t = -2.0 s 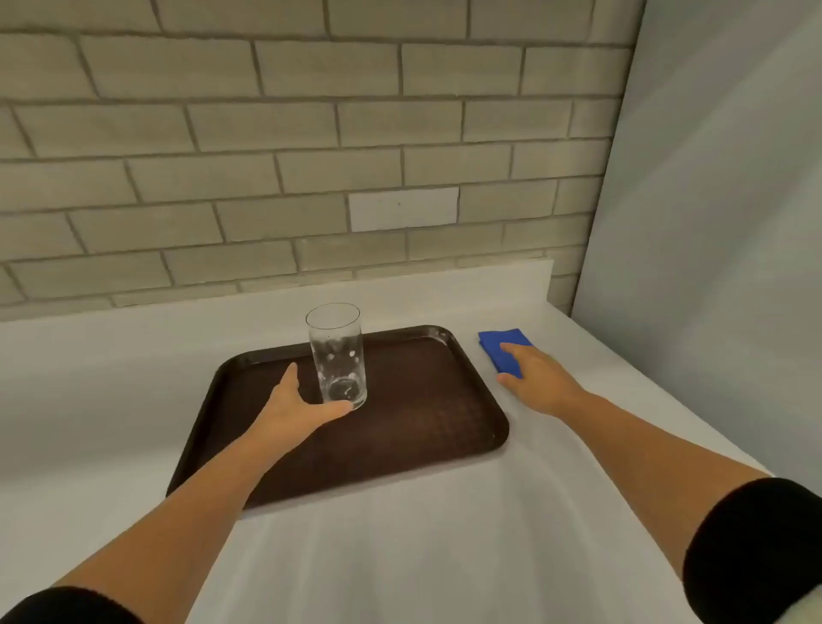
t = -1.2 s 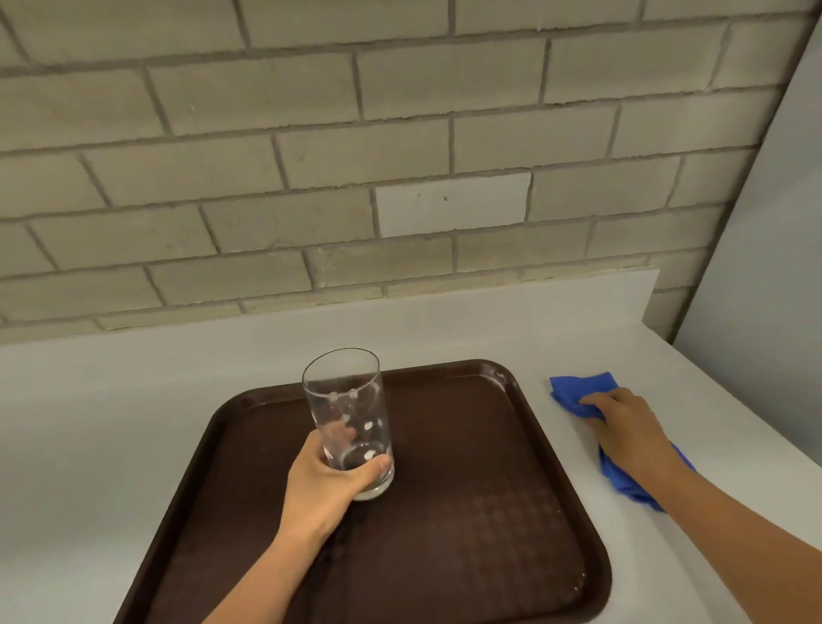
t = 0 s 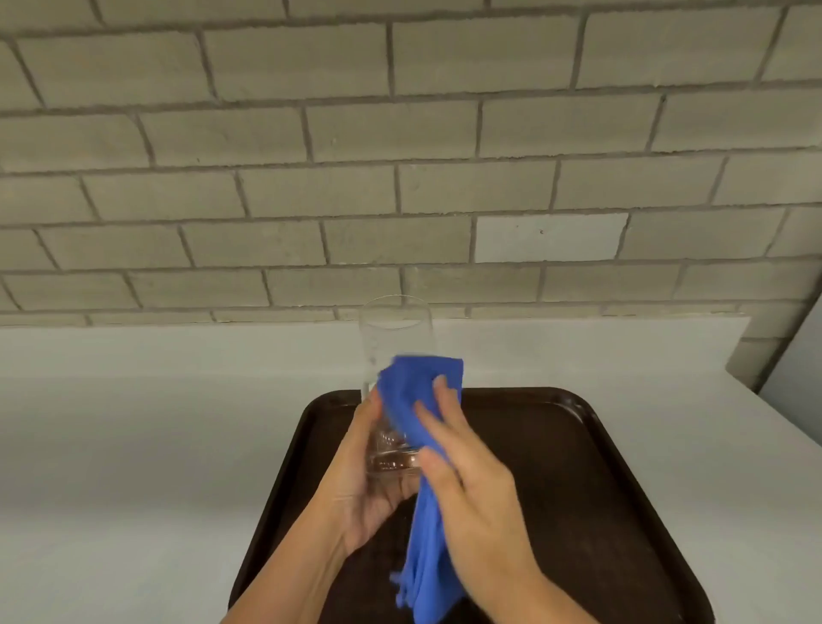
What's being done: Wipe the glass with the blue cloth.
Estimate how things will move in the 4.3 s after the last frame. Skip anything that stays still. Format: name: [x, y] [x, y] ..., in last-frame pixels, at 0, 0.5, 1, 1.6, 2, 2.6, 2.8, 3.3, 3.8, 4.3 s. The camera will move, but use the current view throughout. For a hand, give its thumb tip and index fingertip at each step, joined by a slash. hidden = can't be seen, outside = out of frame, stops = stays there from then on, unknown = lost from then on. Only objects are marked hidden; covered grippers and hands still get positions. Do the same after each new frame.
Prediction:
clear drinking glass: [396, 386] [420, 394] [470, 381] [425, 360] [416, 360] [429, 362] [415, 356] [477, 353] [399, 346] [378, 337]
blue cloth: [425, 473] [464, 425] [479, 451] [480, 431] [445, 339] [472, 337] [462, 399] [512, 407] [477, 408] [434, 316]
left hand: [387, 402]/[435, 399] [402, 394]/[456, 409] [485, 403]/[417, 382] [427, 386]/[456, 383] [407, 394]/[445, 402] [423, 396]/[453, 405] [401, 383]/[445, 401] [467, 360]/[415, 326] [436, 378]/[440, 364] [371, 391]/[421, 345]
right hand: [407, 447]/[403, 402] [466, 372]/[449, 356] [495, 395]/[447, 384] [430, 396]/[438, 345] [427, 298]/[431, 255] [452, 283]/[466, 246] [456, 337]/[439, 317] [520, 362]/[478, 355] [425, 369]/[439, 312] [414, 263]/[411, 213]

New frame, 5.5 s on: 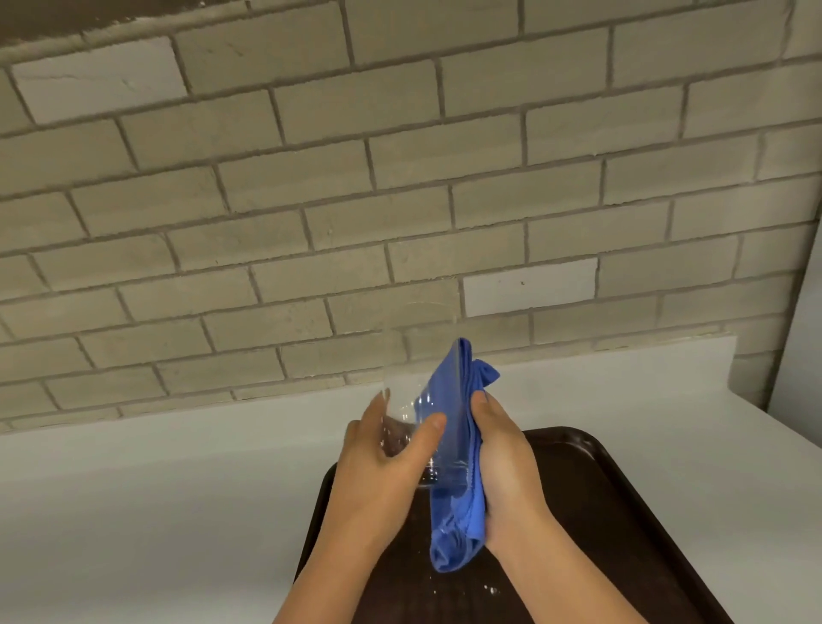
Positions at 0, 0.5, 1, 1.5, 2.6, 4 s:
clear drinking glass: [425, 405] [398, 403] [395, 412] [396, 416] [435, 406] [423, 405]
blue cloth: [459, 453] [439, 463] [408, 385] [433, 449] [478, 417] [437, 396]
left hand: [435, 408]/[391, 369] [447, 412]/[368, 382] [413, 434]/[444, 420] [414, 446]/[443, 429] [478, 417]/[422, 392] [436, 424]/[459, 408]
right hand: [468, 394]/[441, 385] [439, 403]/[429, 370] [392, 362]/[394, 299] [413, 422]/[406, 364] [472, 370]/[477, 335] [425, 377]/[431, 311]

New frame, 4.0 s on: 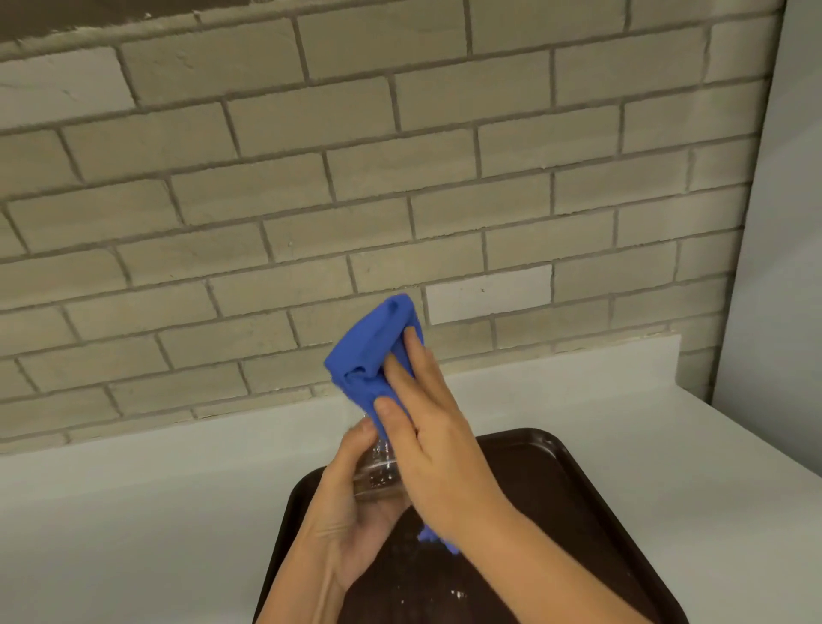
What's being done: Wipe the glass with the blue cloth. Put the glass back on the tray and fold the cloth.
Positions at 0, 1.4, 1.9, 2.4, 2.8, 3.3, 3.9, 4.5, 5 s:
clear drinking glass: [378, 414] [307, 426] [377, 421] [388, 411] [367, 440] [367, 402] [396, 473] [434, 487] [432, 488]
blue cloth: [389, 405] [330, 428] [405, 458] [419, 449] [373, 467] [408, 404] [514, 505] [561, 488] [557, 491]
left hand: [390, 433]/[414, 415] [303, 426]/[343, 412] [367, 440]/[370, 398] [434, 413]/[356, 376] [361, 428]/[404, 408] [416, 446]/[373, 390] [446, 517]/[392, 454] [479, 543]/[421, 477] [496, 572]/[433, 503]
right hand: [378, 387]/[382, 322] [323, 378]/[303, 336] [404, 406]/[382, 417] [419, 388]/[396, 389] [364, 436]/[355, 378] [397, 350]/[377, 371] [510, 446]/[495, 460] [569, 434]/[543, 450] [561, 434]/[541, 450]

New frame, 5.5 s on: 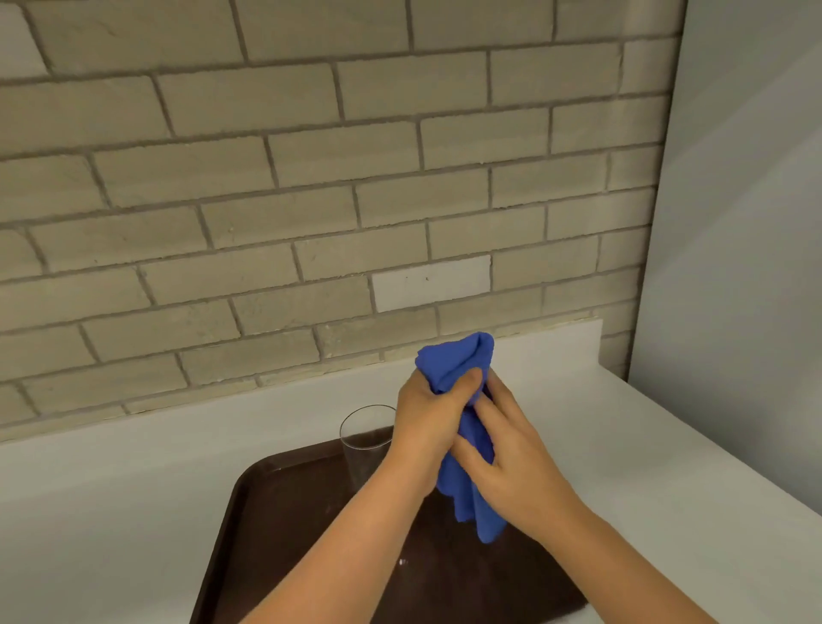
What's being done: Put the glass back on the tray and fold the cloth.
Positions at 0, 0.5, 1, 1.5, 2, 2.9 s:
blue cloth: [465, 431] [527, 451] [645, 501] [619, 489] [589, 469] [581, 461]
left hand: [479, 365]/[473, 360] [531, 368]/[534, 353] [594, 404]/[615, 416] [563, 433]/[554, 440] [534, 412]/[531, 423] [559, 440]/[531, 411]
right hand: [445, 424]/[444, 370] [544, 369]/[549, 352] [647, 399]/[646, 415] [594, 423]/[606, 439] [568, 410]/[571, 413] [563, 425]/[562, 402]

